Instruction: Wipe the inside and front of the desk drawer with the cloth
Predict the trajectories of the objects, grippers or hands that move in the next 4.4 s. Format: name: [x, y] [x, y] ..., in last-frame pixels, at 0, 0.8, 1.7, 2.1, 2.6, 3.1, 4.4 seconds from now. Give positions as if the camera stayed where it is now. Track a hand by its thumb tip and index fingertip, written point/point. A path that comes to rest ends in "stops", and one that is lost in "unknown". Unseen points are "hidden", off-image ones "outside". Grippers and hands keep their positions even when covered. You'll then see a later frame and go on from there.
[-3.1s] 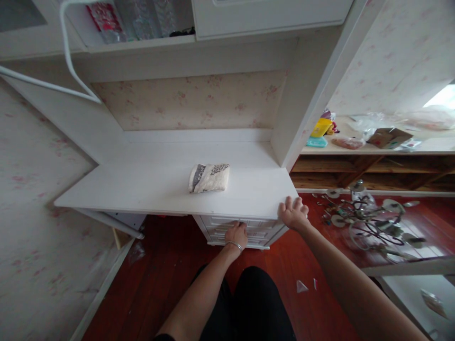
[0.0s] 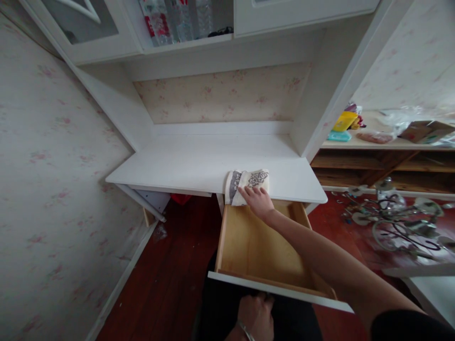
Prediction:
cream patterned cloth: [247, 186] [243, 217] [283, 255] [242, 240] [242, 217] hidden [241, 232]
wooden drawer with white front: [269, 248] [268, 243] [269, 243] [267, 240] [267, 241] [269, 241] [263, 239]
left hand: [271, 317]/[275, 304] [267, 307]/[275, 298] [254, 278]/[254, 285] [253, 274]/[253, 280] [253, 274]/[253, 277] [254, 275]/[254, 280] [251, 275]/[253, 275]
right hand: [250, 198]/[239, 188] [246, 229]/[236, 216] [295, 274]/[280, 264] [247, 268]/[235, 250] [240, 227]/[232, 213] unknown

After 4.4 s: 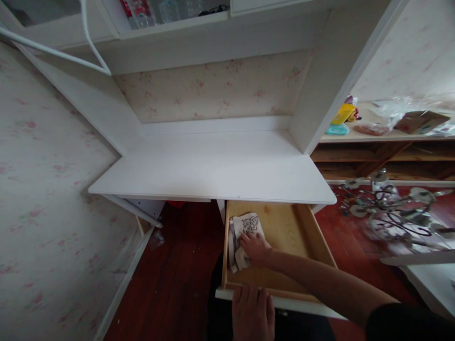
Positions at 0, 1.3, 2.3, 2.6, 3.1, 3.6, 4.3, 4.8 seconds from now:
cream patterned cloth: [246, 240] [290, 260] [255, 219] [284, 225] [254, 220] [238, 216] [236, 221] [239, 216]
left hand: [264, 297]/[266, 296] [267, 299]/[267, 305] [266, 298]/[267, 301] [267, 299]/[267, 305] [267, 300]/[266, 304] [266, 299]/[267, 303] [265, 298]/[267, 297] [266, 298]/[266, 300]
right hand: [249, 258]/[240, 243] [302, 276]/[291, 267] [264, 225]/[257, 221] [297, 235]/[288, 227] [253, 219]/[250, 218] [232, 217]/[231, 211] [240, 235]/[236, 224] [243, 220]/[244, 223]

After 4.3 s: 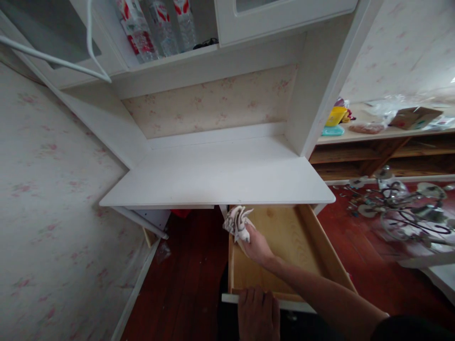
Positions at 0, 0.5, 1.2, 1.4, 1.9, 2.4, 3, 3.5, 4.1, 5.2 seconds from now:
cream patterned cloth: [238, 224] [241, 220] [301, 220] hidden hidden hidden [243, 227] [239, 217] [241, 276] [337, 269]
left hand: [270, 298]/[272, 297] [270, 297]/[271, 300] [271, 299]/[272, 302] [272, 299]/[272, 303] [272, 302]/[271, 304] [270, 304]/[271, 298] [270, 303]/[271, 299] [271, 310]/[273, 300] [252, 320]/[263, 316] [266, 299]/[270, 309]
right hand: [242, 237]/[238, 227] [245, 224]/[247, 226] [295, 225]/[293, 228] unknown

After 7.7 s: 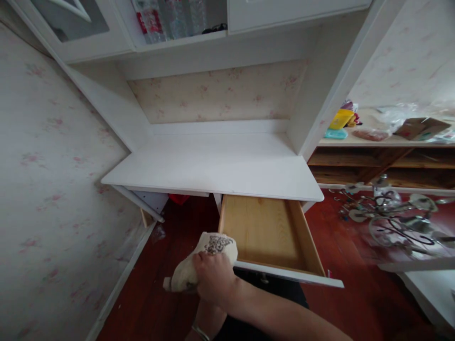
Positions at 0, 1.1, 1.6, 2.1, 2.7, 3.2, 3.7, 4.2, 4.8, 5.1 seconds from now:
cream patterned cloth: [204, 260] [308, 250] [289, 219] [287, 213] [254, 207] [246, 215] [280, 213] [278, 206] [231, 172] [231, 171]
wooden drawer with white front: [266, 237] [262, 208] [259, 203] stops
left hand: [223, 281]/[227, 282] [238, 216]/[236, 208] [232, 201]/[235, 198] [210, 182]/[203, 177] stops
right hand: [203, 281]/[196, 265] [314, 257]/[312, 248] [284, 215]/[286, 211] [279, 204]/[283, 202] [247, 197]/[249, 194] [242, 205]/[243, 203] [279, 206]/[279, 203] [282, 200]/[280, 198] [249, 169]/[247, 168] [283, 177]/[281, 176]

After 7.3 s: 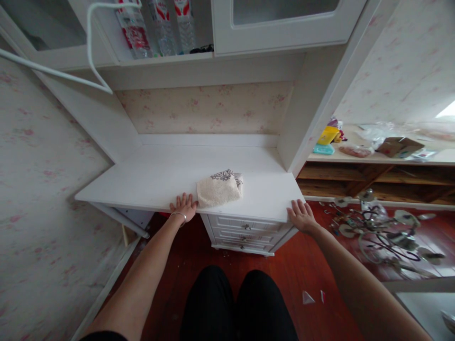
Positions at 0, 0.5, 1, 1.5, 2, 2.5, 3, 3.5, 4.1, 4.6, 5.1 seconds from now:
wooden drawer with white front: [247, 224] [247, 224] [247, 224] [247, 224] [247, 224] [247, 224] [247, 224] [247, 224] [247, 225] [247, 225] [251, 250]
right hand: [290, 219]/[284, 207] [292, 218]/[285, 207] [291, 217]/[283, 206] [293, 217]/[286, 208] [291, 218]/[285, 208] [294, 216]/[288, 210] [294, 217]/[288, 210] [269, 236]/[266, 228] [249, 236]/[244, 225] [249, 237]/[243, 224] [249, 295]/[243, 289]

